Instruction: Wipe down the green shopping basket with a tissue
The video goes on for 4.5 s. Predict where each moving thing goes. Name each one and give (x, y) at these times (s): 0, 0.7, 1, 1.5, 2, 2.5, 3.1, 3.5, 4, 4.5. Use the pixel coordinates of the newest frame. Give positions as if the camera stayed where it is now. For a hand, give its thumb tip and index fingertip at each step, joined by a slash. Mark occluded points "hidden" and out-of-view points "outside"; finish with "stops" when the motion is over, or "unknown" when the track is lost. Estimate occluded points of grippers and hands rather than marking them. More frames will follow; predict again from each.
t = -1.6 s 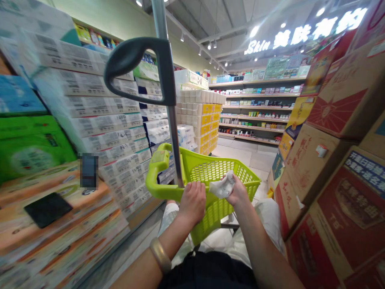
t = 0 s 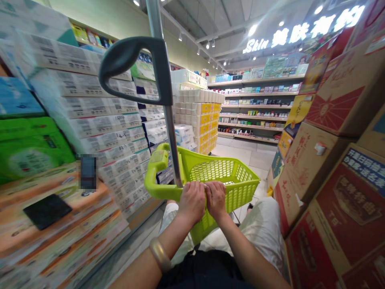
green shopping basket cart: (205, 177) (206, 177) (206, 176) (206, 176) (202, 179) (201, 177) (195, 177) (194, 177) (192, 179) (191, 179)
white tissue: (206, 186) (215, 186) (207, 186) (218, 184) (212, 184) (208, 181) (197, 182) (200, 184) (213, 185) (210, 186)
left hand: (201, 198)/(202, 191) (200, 197)/(202, 189) (202, 196)/(203, 189) (200, 194)/(201, 185) (196, 191)/(196, 179) (197, 197)/(199, 178) (189, 196)/(192, 177) (190, 197)/(192, 179) (189, 200)/(191, 182) (189, 201)/(192, 183)
right hand: (207, 188)/(203, 187) (216, 185)/(213, 185) (208, 187)/(205, 186) (220, 185)/(217, 184) (213, 183)/(210, 183) (209, 181)/(209, 181) (199, 183)/(198, 181) (202, 183)/(201, 183) (213, 186)/(213, 185) (210, 188)/(209, 185)

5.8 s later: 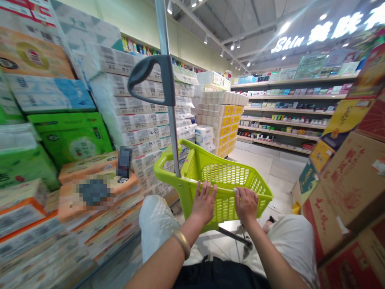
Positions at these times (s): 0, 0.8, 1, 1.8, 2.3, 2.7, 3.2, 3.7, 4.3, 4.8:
white tissue: (235, 190) (217, 187) (230, 191) (234, 190) (240, 191) (230, 191) (227, 191) (224, 191) (226, 191) (222, 190)
right hand: (236, 191)/(235, 190) (219, 189)/(217, 187) (231, 192)/(230, 190) (235, 190)/(233, 191) (242, 192)/(240, 192) (232, 193)/(230, 191) (229, 193)/(227, 191) (226, 193)/(223, 190) (228, 194)/(226, 190) (224, 193)/(221, 190)

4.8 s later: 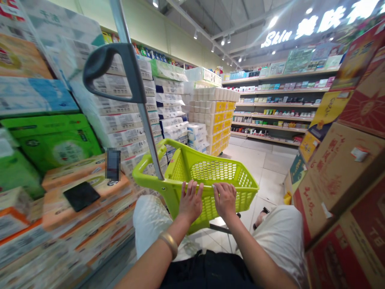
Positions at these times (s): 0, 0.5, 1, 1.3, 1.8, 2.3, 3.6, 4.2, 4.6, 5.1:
white tissue: (214, 186) (216, 186) (221, 186) (227, 187) (218, 186) (245, 187) (229, 191) (223, 190) (213, 188) (227, 194)
left hand: (199, 198)/(202, 184) (200, 198)/(202, 184) (200, 200)/(204, 184) (200, 200)/(203, 185) (200, 199)/(204, 184) (198, 193)/(203, 180) (208, 204)/(214, 185) (206, 205)/(212, 186) stops
right hand: (216, 188)/(213, 186) (218, 188)/(216, 185) (223, 186)/(221, 186) (227, 186)/(225, 185) (220, 187)/(218, 185) (246, 188)/(244, 187) (229, 193)/(228, 190) (224, 192)/(223, 190) (213, 190)/(214, 187) (229, 196)/(227, 193)

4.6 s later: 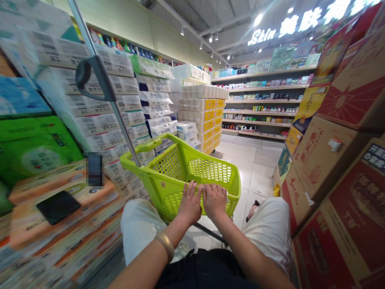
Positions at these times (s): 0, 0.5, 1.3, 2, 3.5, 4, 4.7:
green shopping basket cart: (185, 175) (185, 176) (183, 176) (182, 176) (207, 175) (209, 172) (219, 169)
white tissue: (203, 187) (217, 192) (216, 190) (222, 191) (244, 197) (244, 192) (232, 191)
left hand: (197, 206)/(202, 186) (197, 206)/(201, 187) (197, 206)/(200, 187) (195, 204)/(201, 184) (213, 209)/(220, 185) (212, 203)/(221, 181) (208, 189)/(215, 172)
right hand: (203, 189)/(204, 186) (219, 193)/(217, 191) (217, 192)/(216, 191) (224, 192)/(222, 191) (244, 198)/(244, 197) (245, 193)/(243, 193) (233, 195)/(230, 189)

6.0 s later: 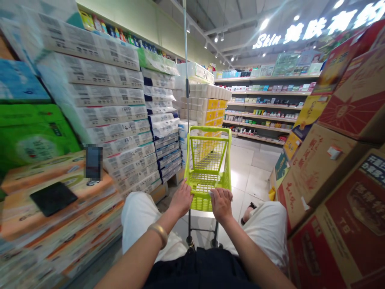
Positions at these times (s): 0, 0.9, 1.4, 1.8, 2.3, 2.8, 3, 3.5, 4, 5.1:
green shopping basket cart: (207, 170) (197, 169) (195, 169) (196, 169) (197, 168) (198, 167) (198, 166) (197, 166) (195, 166) (195, 170)
white tissue: (212, 190) (211, 189) (207, 188) (191, 193) (202, 191) (204, 193) (188, 199) (192, 197) (193, 197) (195, 198)
left hand: (192, 194)/(192, 191) (185, 206)/(191, 189) (181, 204)/(188, 185) (182, 203)/(189, 185) (182, 202)/(189, 184) (180, 206)/(187, 188) (179, 208)/(185, 191) (180, 206)/(187, 190) (183, 212)/(190, 193) (180, 207)/(186, 192)
right hand: (212, 194)/(209, 192) (214, 190)/(211, 189) (207, 188)/(205, 189) (191, 194)/(189, 193) (202, 191)/(200, 192) (204, 194)/(202, 195) (191, 202)/(187, 200) (195, 197)/(191, 196) stops

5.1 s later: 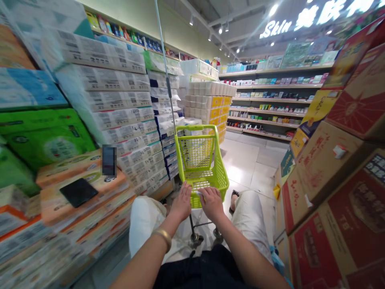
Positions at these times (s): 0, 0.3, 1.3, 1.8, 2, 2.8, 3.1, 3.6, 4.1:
white tissue: (200, 193) (211, 192) (209, 195) (207, 198) (206, 197) (190, 201) (211, 198) (208, 198) (197, 200)
left hand: (186, 201)/(192, 188) (188, 205)/(193, 190) (184, 210)/(190, 192) (182, 210)/(188, 193) stops
right hand: (202, 194)/(199, 192) (211, 193)/(208, 192) (209, 196)/(206, 196) (208, 198)/(205, 198) (205, 197)/(204, 199) (193, 203)/(191, 202) (214, 198)/(211, 197) (209, 200)/(207, 198) (198, 202)/(197, 199)

